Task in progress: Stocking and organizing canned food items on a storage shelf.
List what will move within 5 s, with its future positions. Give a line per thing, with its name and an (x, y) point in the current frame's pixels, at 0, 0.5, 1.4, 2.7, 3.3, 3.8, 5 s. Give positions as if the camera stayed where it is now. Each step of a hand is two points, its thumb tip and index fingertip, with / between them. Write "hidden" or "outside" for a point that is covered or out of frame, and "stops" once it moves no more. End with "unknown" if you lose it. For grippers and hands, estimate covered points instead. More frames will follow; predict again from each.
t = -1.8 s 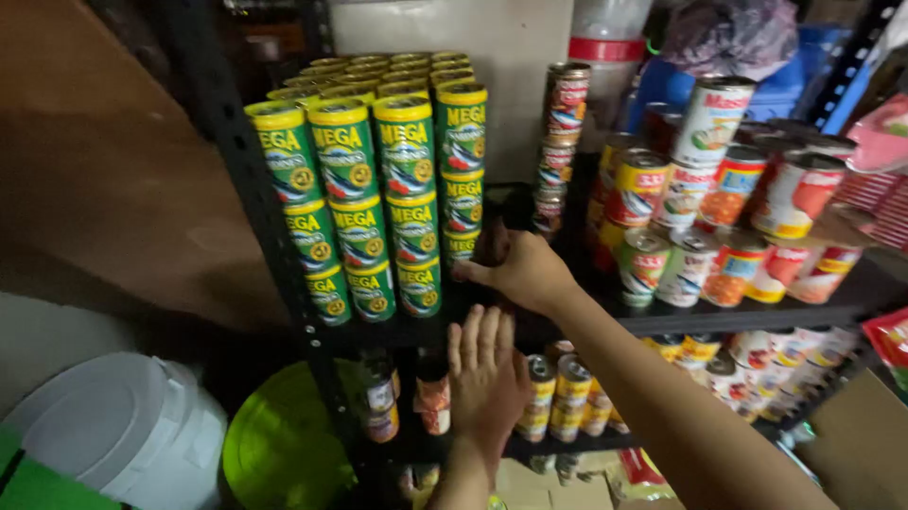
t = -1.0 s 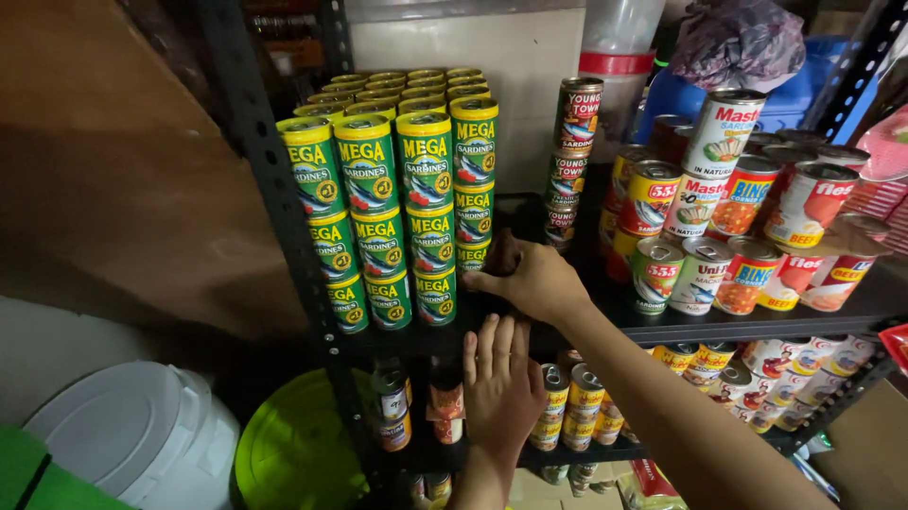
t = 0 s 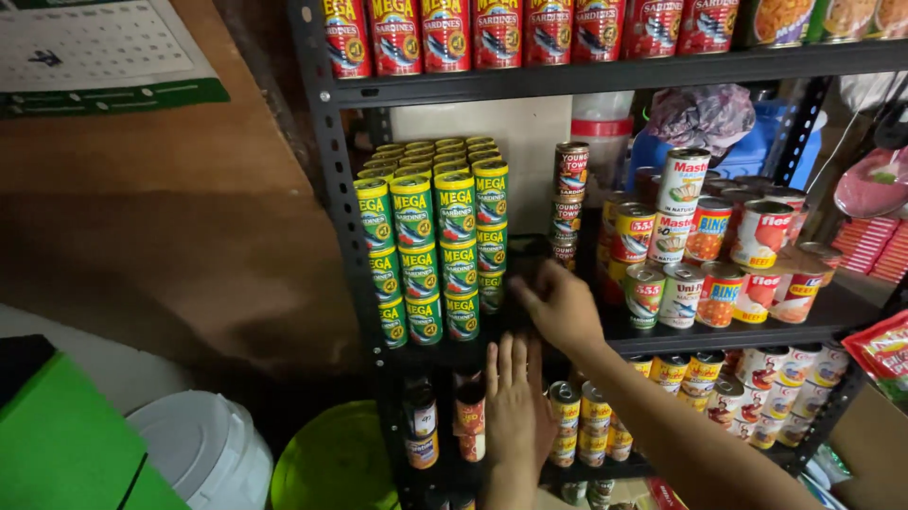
brown cloth: (533, 278) (607, 491) outside outside outside outside outside
left hand: (545, 395)/(528, 335) (533, 388)/(521, 321) outside outside outside outside outside
right hand: (512, 287)/(531, 283) (646, 462)/(621, 459) outside outside outside outside outside

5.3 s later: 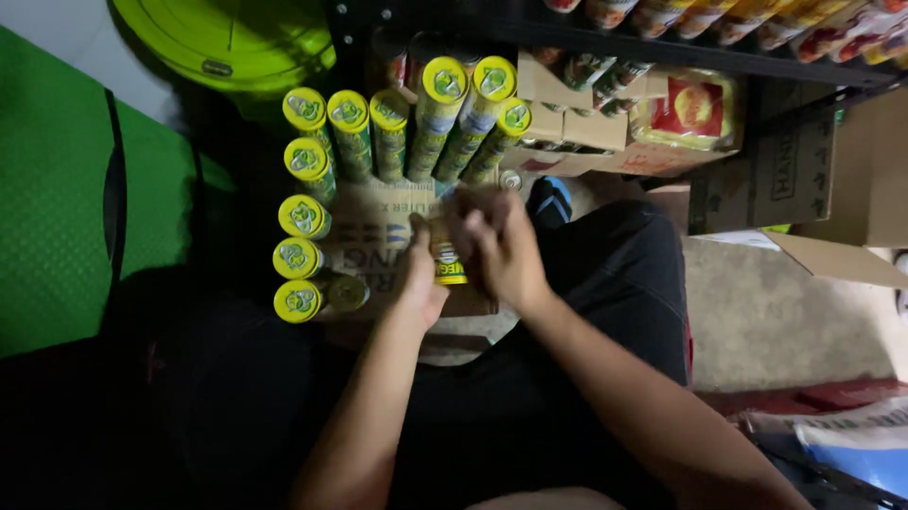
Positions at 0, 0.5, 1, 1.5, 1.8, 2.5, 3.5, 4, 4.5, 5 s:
brown cloth: (477, 224) (468, 262) (511, 233) (488, 253) (483, 253) (498, 242) (493, 252) (490, 247) (499, 236) (498, 234)
green and yellow Mega sardine can: (447, 255) (455, 233) (440, 232) (439, 215) (433, 210) (443, 225) (437, 216) (436, 221) (432, 203) (455, 224)
left hand: (417, 217)/(459, 220) (429, 215)/(464, 224) (410, 211)/(446, 211) (443, 208)/(459, 207) (427, 206)/(438, 201) (448, 219)/(453, 216) (442, 219)/(439, 208) (444, 224)/(437, 213) (455, 214)/(428, 175) (449, 241)/(456, 195)
right hand: (472, 224)/(478, 212) (465, 254)/(470, 240) (503, 215)/(508, 199) (482, 235)/(496, 242) (478, 261)/(482, 247) (485, 230)/(503, 221) (471, 239)/(493, 242) (474, 231)/(502, 248) (489, 215)/(492, 214) (479, 224)/(503, 238)

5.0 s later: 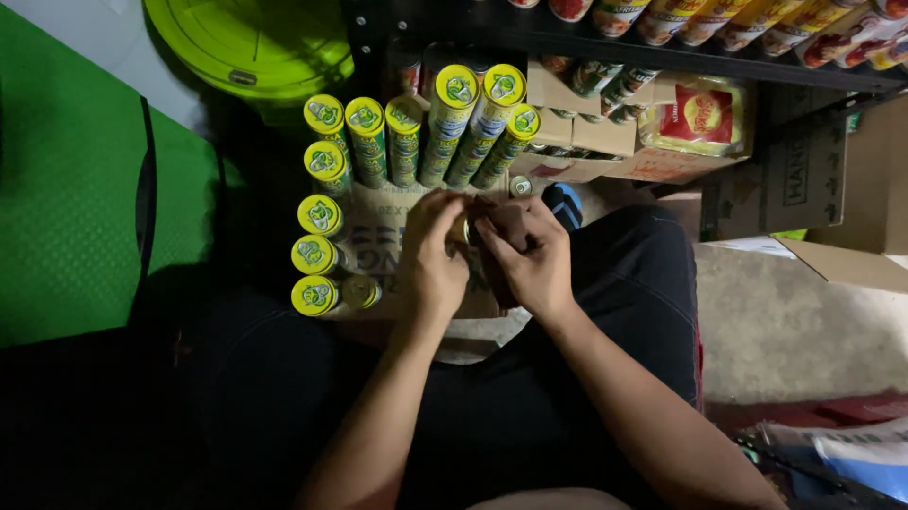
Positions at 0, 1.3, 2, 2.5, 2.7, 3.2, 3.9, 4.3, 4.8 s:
brown cloth: (501, 238) (496, 251) (517, 243) (511, 262) (514, 262) (519, 264) (527, 272) (553, 213) outside
green and yellow Mega sardine can: (458, 228) (459, 233) (445, 209) (453, 213) (462, 214) (470, 227) (484, 205) (513, 155) hidden
left hand: (453, 245)/(459, 199) (448, 240)/(464, 202) (442, 213)/(447, 205) (426, 204)/(447, 203) (428, 201)/(458, 196) (439, 213)/(474, 223) (470, 237)/(456, 204) (487, 202)/(458, 152) unknown
right hand: (482, 228)/(506, 242) (483, 225)/(509, 231) (535, 184)/(521, 186) (505, 217)/(498, 211) (489, 218)/(482, 211) (487, 238)/(493, 235) (499, 228)/(491, 218) (513, 203)/(534, 155) outside

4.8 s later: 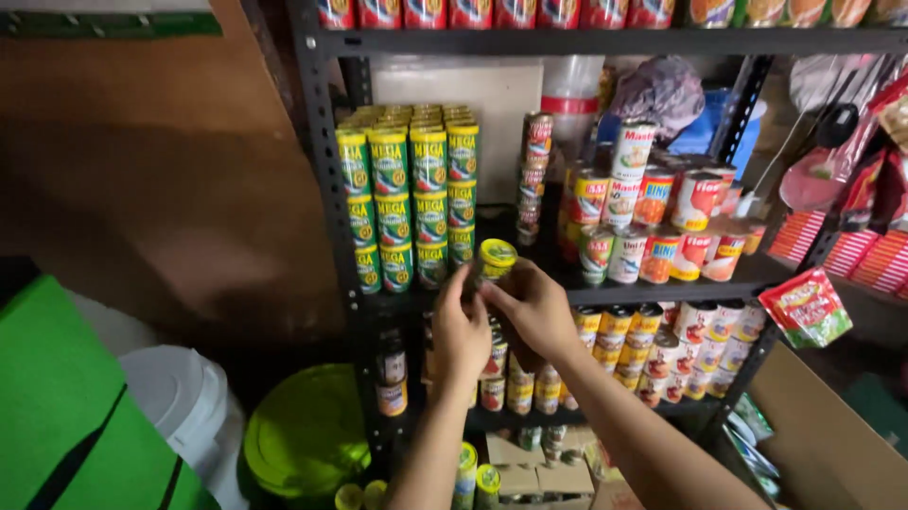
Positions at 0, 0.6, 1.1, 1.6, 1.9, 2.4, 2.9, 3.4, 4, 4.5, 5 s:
brown cloth: (516, 326) (488, 260) (483, 260) (502, 253) (539, 503) outside outside outside outside outside outside
green and yellow Mega sardine can: (494, 266) (469, 245) (468, 247) (473, 243) hidden hidden hidden hidden hidden hidden hidden
left hand: (478, 291)/(467, 262) (475, 332)/(462, 273) (464, 334)/(465, 287) (473, 364)/(465, 322) outside outside outside outside outside outside outside
right hand: (487, 286)/(496, 266) (465, 269)/(486, 255) (460, 270)/(486, 266) (478, 264)/(498, 238) (551, 437)/(551, 432) outside outside outside outside outside outside

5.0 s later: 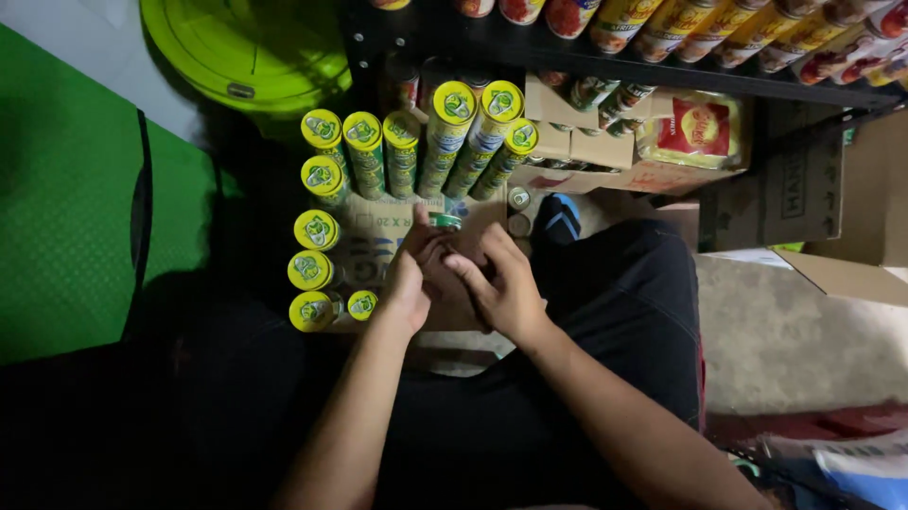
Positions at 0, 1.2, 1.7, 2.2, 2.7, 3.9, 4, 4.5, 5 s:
brown cloth: (460, 269) (459, 259) (452, 275) (469, 241) (494, 224) (487, 258) (500, 245) (489, 255) (512, 261)
green and yellow Mega sardine can: (443, 234) (440, 241) (441, 243) (450, 267) (463, 260) (435, 229) (442, 233) (442, 235) (431, 205)
left hand: (416, 214)/(452, 219) (408, 216)/(447, 229) (410, 221)/(442, 231) (424, 225)/(458, 223) (435, 224)/(471, 236) (443, 224)/(457, 218) (451, 229)/(452, 218) (446, 236)/(446, 223) (459, 224)/(429, 188)
right hand: (452, 257)/(468, 244) (452, 257)/(469, 254) (457, 260)/(469, 254) (465, 243)/(473, 237) (490, 212)/(495, 205) (472, 249)/(485, 244) (478, 236)/(489, 233) (493, 247)/(495, 235) (506, 225)/(500, 217)

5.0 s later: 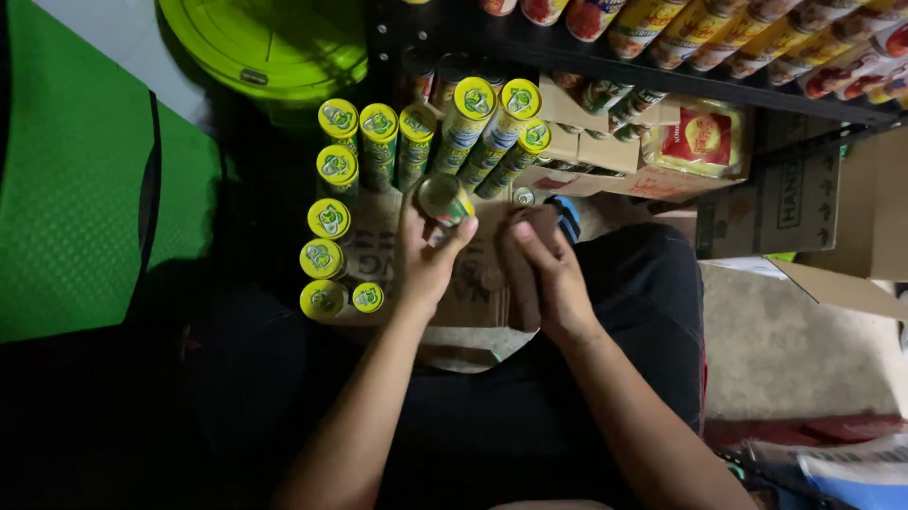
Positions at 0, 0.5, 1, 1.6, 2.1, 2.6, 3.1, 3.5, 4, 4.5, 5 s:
brown cloth: (524, 262) (491, 252) (511, 247) (516, 265) (526, 269) (534, 271) (542, 269) (649, 201) hidden outside outside
green and yellow Mega sardine can: (445, 203) (465, 238) (464, 230) (461, 218) (449, 185) (493, 205) (505, 218) (615, 126) hidden hidden hidden
left hand: (473, 222)/(444, 185) (456, 259)/(481, 212) (465, 246)/(472, 202) (462, 243)/(457, 191) (431, 194)/(464, 204) (479, 207)/(502, 219) (495, 246)/(476, 233) (593, 163)/(568, 105) unknown
right hand: (520, 226)/(513, 218) (491, 252)/(498, 243) (492, 243)/(498, 226) (509, 239)/(506, 226) (515, 236)/(508, 217) (526, 217)/(502, 214) (517, 250)/(516, 228) (615, 169)/(624, 137) unknown

